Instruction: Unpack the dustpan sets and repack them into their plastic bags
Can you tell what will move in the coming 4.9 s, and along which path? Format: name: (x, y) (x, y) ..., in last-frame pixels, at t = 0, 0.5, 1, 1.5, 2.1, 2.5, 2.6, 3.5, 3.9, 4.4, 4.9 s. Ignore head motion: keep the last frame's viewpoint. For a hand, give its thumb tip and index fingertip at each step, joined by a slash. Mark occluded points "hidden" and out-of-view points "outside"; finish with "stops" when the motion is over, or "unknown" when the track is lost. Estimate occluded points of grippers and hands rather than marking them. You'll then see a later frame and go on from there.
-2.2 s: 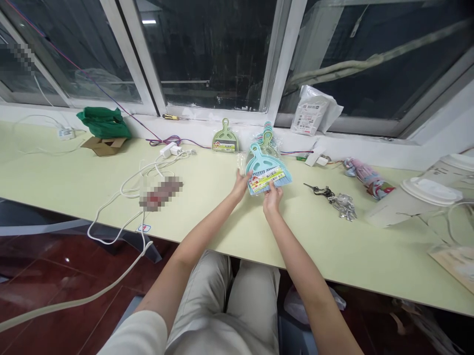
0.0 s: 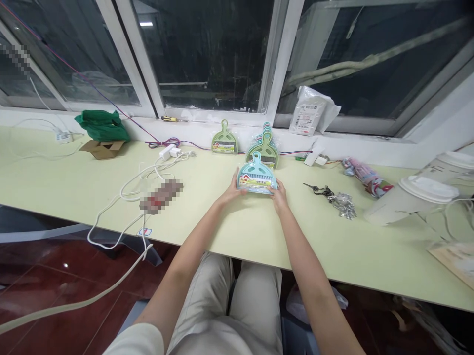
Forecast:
bagged blue dustpan set: (257, 177) (242, 168) (219, 146) (222, 139) stops
green dustpan: (265, 152) (265, 152) (265, 152) (265, 152) (265, 152) (263, 152) (260, 162) (255, 176) (262, 178) (258, 184) (274, 179)
green hand brush: (266, 154) (266, 154) (266, 154) (266, 154) (266, 154) (262, 155) (259, 164) (255, 176) (262, 178) (258, 184) (274, 179)
yellow-green label card: hidden (260, 163) (260, 163) (260, 163) (260, 163) (259, 164) (257, 175) (260, 185) (268, 189) (265, 191) (278, 186)
clear plastic bag: (265, 152) (265, 152) (265, 152) (265, 152) (265, 152) (263, 153) (259, 163) (255, 176) (261, 178) (253, 183) (210, 166)
left hand: (249, 192)/(244, 173) (225, 177)/(219, 166) unknown
right hand: (268, 188)/(273, 180) (250, 180)/(257, 172) (231, 155)/(234, 146) (230, 149)/(235, 140) (275, 159)/(281, 158) (276, 163)/(276, 162) (276, 167)/(275, 165) (267, 184)/(266, 186) (267, 189)/(271, 186) (263, 192)/(269, 188) (277, 188)/(282, 186)

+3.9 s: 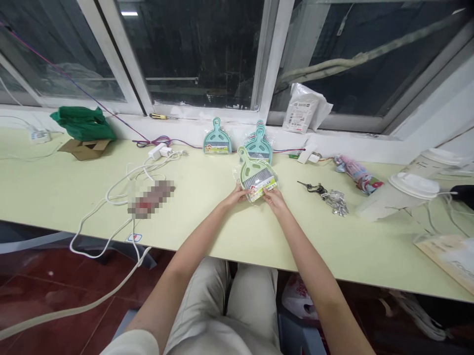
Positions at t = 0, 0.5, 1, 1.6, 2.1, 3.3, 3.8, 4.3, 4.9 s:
green dustpan: (256, 177) (252, 183) (268, 178) (257, 181) (257, 187) (241, 187) (245, 194) (268, 202) (264, 198)
green hand brush: (256, 177) (252, 183) (268, 178) (257, 181) (257, 189) (276, 205) (278, 206) (268, 204) (265, 199)
yellow-green label card: (262, 188) (259, 190) (273, 185) (266, 186) (309, 196) stops
clear plastic bag: (255, 177) (247, 182) (203, 166) (196, 169) stops
left hand: (251, 189)/(249, 179) (228, 175)/(231, 175) (177, 162)/(169, 165) (245, 176)/(244, 173) (245, 180)/(247, 176) (225, 181)/(227, 176) (229, 185)/(229, 186) (247, 196)/(252, 193) (247, 191)/(253, 188)
right hand: (261, 188)/(265, 185) (258, 191)/(263, 187) (271, 187)/(277, 185) (267, 185)/(269, 187) (289, 177)/(280, 184) (278, 188)/(279, 191) (274, 193)/(277, 192) (259, 196)/(260, 195) (256, 193)/(256, 191)

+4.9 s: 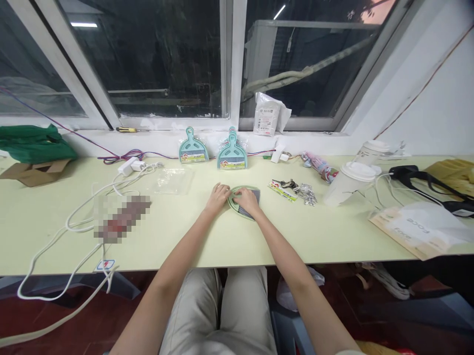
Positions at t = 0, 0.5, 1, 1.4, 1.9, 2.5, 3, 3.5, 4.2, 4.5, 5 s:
green dustpan: (244, 200) (226, 186) (219, 185) (229, 187) (230, 186) (232, 187) (237, 191) (235, 185) (236, 179) (238, 178) (239, 177)
green hand brush: (244, 201) (227, 187) (220, 186) (230, 187) (230, 186) (232, 187) (237, 191) (235, 185) (236, 179) (238, 178) (239, 177)
yellow-green label card: (282, 190) (287, 193) (252, 189) (231, 187) (234, 190) (236, 190) (241, 193) (238, 190) (240, 184) stops
clear plastic bag: (173, 180) (173, 180) (173, 180) (173, 180) (173, 180) (198, 184) (198, 181) (211, 176) (224, 174) (230, 175) (238, 178)
left hand: (226, 196)/(232, 192) (223, 188)/(220, 184) (215, 184)/(211, 183) (226, 187)/(224, 184) (229, 192)/(226, 183) (205, 197)/(210, 196) (198, 191)/(205, 185) (220, 184)/(216, 172) (227, 184)/(228, 181) (234, 189)/(235, 186) (233, 185)/(233, 180)
right hand: (235, 197)/(235, 195) (264, 185)/(265, 180) (245, 194)/(245, 189) (230, 195)/(227, 185) (234, 191)/(238, 186) (237, 191)/(241, 186) (242, 194)/(247, 188) (237, 191)/(241, 188) (239, 187)/(244, 184) (241, 186)/(246, 183) (243, 186)/(248, 185)

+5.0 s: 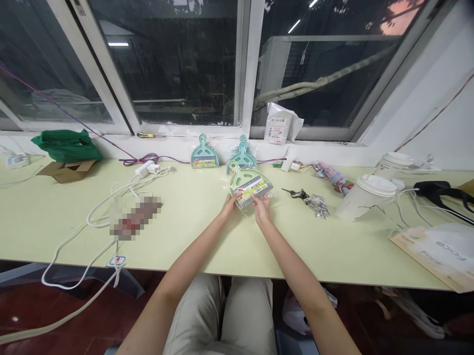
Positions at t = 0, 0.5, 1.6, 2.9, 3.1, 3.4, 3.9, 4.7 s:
green dustpan: (248, 184) (235, 188) (244, 189) (202, 155) stops
green hand brush: (248, 184) (235, 188) (244, 190) (203, 156) stops
yellow-green label card: (252, 190) (237, 192) (244, 198) (202, 164) stops
clear plastic bag: (247, 185) (236, 192) (244, 190) (202, 154) stops
blue dustpan: (242, 156) (242, 156) (242, 156) (242, 156) (242, 156) (242, 156) (242, 166) (233, 191)
blue hand brush: (242, 158) (242, 158) (242, 158) (242, 158) (242, 158) (242, 158) (242, 167) (233, 191)
yellow-green label card: (241, 172) (241, 172) (241, 172) (241, 172) (241, 172) (241, 172) (242, 176) (239, 200)
clear plastic bag: (242, 156) (242, 156) (242, 156) (242, 156) (242, 156) (242, 156) (242, 166) (233, 192)
left hand: (242, 192)/(242, 187) (229, 194)/(227, 188) (237, 204)/(226, 186) unknown
right hand: (251, 194)/(257, 193) (251, 197)/(251, 195) (257, 198)/(258, 191) (213, 163)/(217, 153) (214, 167)/(209, 158) (253, 167)/(258, 164) (258, 169)/(257, 166) (243, 197)/(244, 203)

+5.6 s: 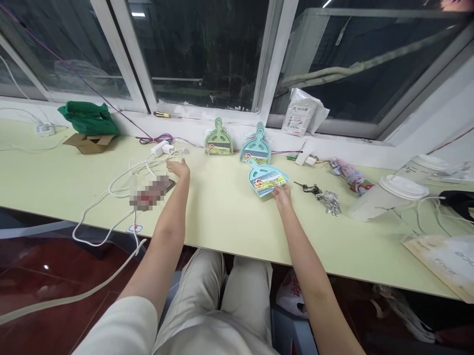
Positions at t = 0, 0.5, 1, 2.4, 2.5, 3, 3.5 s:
blue dustpan: (267, 178) (252, 181) (251, 184) (260, 204) (263, 205) stops
blue hand brush: (267, 178) (252, 181) (251, 186) (266, 196) (268, 195) (264, 204) (265, 204)
yellow-green label card: (270, 184) (260, 186) (302, 185) stops
clear plastic bag: (208, 167) (188, 162) stops
right hand: (273, 183)/(278, 181) (265, 185)/(266, 188) (266, 181)/(264, 183) (259, 190)/(260, 189) (259, 191)/(260, 190) (255, 194)/(256, 193) (254, 195)/(256, 195)

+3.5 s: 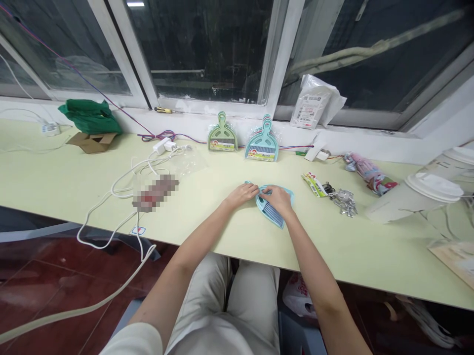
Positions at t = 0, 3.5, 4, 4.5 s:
blue dustpan: (273, 204) (253, 182) (256, 182) (249, 178)
blue hand brush: (273, 205) (254, 184) (257, 184) (250, 180)
left hand: (255, 193)/(258, 195) (248, 185)/(242, 177) (249, 183)/(245, 174) (246, 181)/(241, 172)

